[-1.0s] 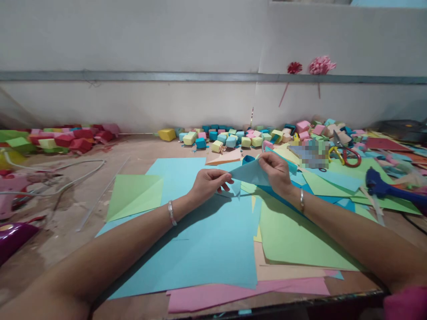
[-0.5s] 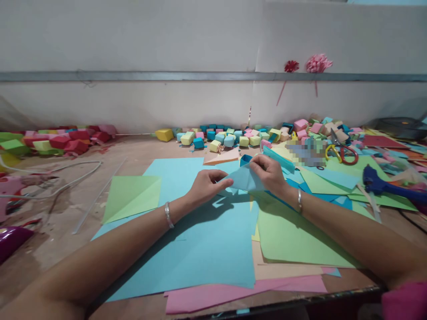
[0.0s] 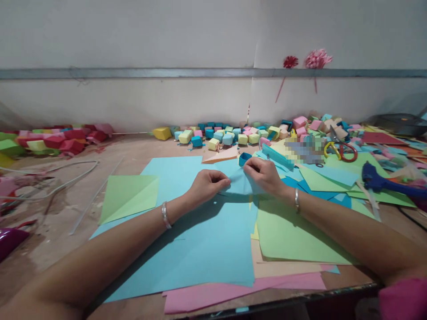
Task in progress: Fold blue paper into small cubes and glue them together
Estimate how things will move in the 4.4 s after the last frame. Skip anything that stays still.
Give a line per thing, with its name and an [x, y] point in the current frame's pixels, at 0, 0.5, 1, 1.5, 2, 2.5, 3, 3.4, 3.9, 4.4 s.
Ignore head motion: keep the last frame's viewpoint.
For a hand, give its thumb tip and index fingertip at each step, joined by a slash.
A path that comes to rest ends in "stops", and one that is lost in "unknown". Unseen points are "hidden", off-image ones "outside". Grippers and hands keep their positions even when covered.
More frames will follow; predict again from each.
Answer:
light blue folded paper triangle: [242, 184] [240, 192] [239, 195] [243, 197] [239, 196] [236, 196] [239, 196] [240, 196] [245, 196] [251, 196]
left hand: [232, 182]/[228, 187] [230, 193]/[228, 189] [216, 195]/[225, 199] [243, 216]/[237, 193] [242, 230]/[226, 195] [235, 239]/[204, 232] [237, 230]/[228, 222] [241, 230]/[234, 214] [247, 218]/[244, 209] [252, 217]/[259, 204]
right hand: [246, 168]/[246, 172] [240, 180]/[242, 182] stops

